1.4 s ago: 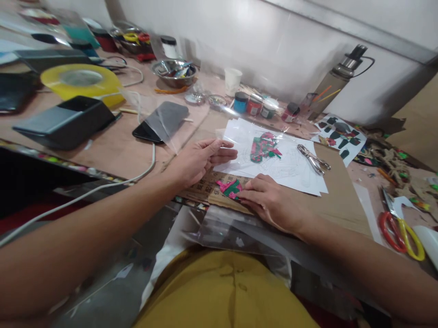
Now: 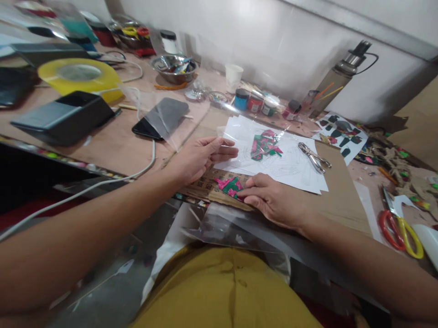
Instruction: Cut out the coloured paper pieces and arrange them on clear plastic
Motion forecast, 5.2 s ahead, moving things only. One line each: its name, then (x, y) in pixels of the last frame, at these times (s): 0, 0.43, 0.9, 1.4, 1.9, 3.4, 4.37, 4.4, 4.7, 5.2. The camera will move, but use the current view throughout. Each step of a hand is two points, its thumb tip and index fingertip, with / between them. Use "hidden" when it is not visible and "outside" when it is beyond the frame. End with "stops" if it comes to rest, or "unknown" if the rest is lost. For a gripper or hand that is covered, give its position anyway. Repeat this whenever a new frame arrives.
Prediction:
right hand: (243, 199)/(237, 199) (241, 198)/(234, 194) (246, 200)/(237, 191) (246, 196)/(239, 198) (253, 181)/(247, 181) (251, 193)/(243, 193) (250, 196)/(242, 200) (250, 197)/(241, 200) (248, 201)/(242, 205) (238, 201)/(227, 194)

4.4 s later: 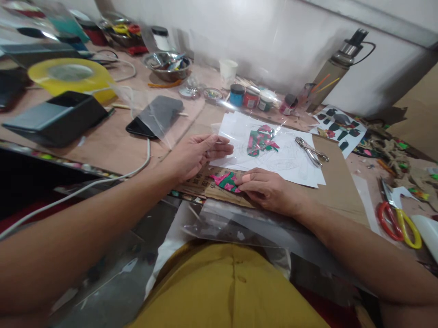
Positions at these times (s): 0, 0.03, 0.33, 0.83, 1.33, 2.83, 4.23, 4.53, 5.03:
right hand: (246, 191)/(237, 195) (245, 192)/(237, 195) (243, 196)/(238, 201) (233, 197)/(223, 190) (240, 182)/(228, 172) (248, 204)/(234, 197) (236, 214)/(223, 191) (218, 222)/(209, 193) (216, 216)/(208, 186)

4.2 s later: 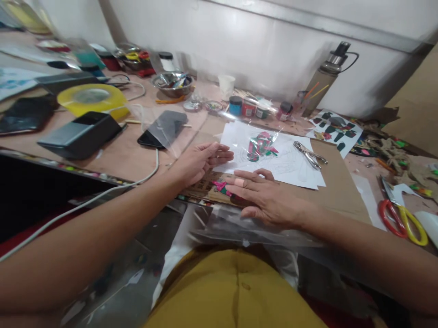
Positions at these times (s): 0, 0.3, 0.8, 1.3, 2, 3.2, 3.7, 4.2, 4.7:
left hand: (220, 144)/(227, 151) (220, 145)/(227, 151) (219, 144)/(228, 150) (219, 143)/(226, 150) (217, 144)/(223, 147) (231, 142)/(229, 144) (219, 141)/(218, 137) (222, 132)/(219, 136) (234, 140)/(229, 141)
right hand: (238, 213)/(225, 193) (221, 221)/(212, 196) (219, 215)/(211, 189) (219, 186)/(214, 184) (211, 163)/(219, 159) (273, 130)/(270, 129) (253, 145)/(257, 128) (249, 136)/(245, 139) (246, 161)/(240, 158)

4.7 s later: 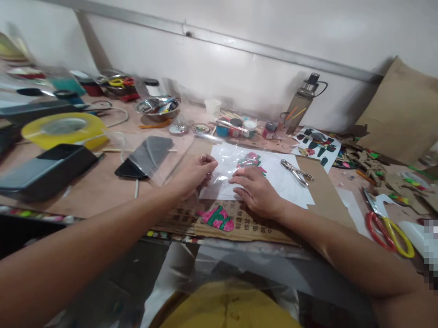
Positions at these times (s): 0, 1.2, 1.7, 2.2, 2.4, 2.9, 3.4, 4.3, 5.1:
clear plastic sheet: (196, 153) (197, 150) (195, 150) stops
long rounded green and pink paper cutout: (241, 170) (241, 170) (239, 168) (237, 164) (237, 166) (235, 164) (232, 163) (245, 166) (253, 168)
left hand: (221, 165)/(217, 167) (216, 157)/(205, 157) unknown
right hand: (234, 188)/(228, 184) (237, 193)/(228, 187) (259, 164)/(260, 158) (238, 158)/(239, 164) (239, 154)/(238, 164) (235, 156)/(230, 161) (233, 155)/(226, 161) (242, 156)/(246, 156) (268, 170)/(261, 163)

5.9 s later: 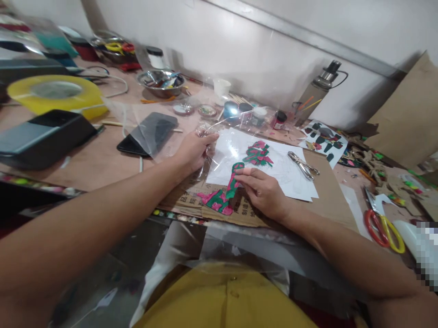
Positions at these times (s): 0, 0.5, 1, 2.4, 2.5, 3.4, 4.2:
long rounded green and pink paper cutout: (235, 179) (241, 177) (247, 173) (238, 171) (238, 170) hidden (236, 181)
right hand: (241, 184)/(229, 183) (246, 179)/(236, 181) (245, 168)/(245, 163) (246, 172)/(242, 160) (245, 169)/(244, 157) (232, 177)/(231, 188) (238, 183)/(231, 182)

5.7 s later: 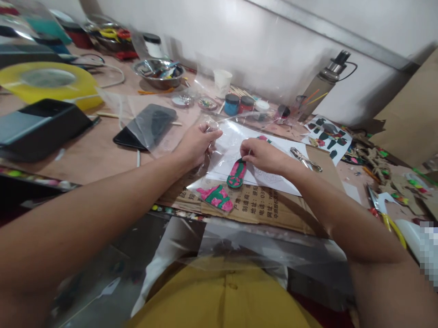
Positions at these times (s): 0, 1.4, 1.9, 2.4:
right hand: (245, 159)/(244, 158) (236, 188)/(234, 162) (230, 222)/(222, 180) (236, 211)/(227, 180)

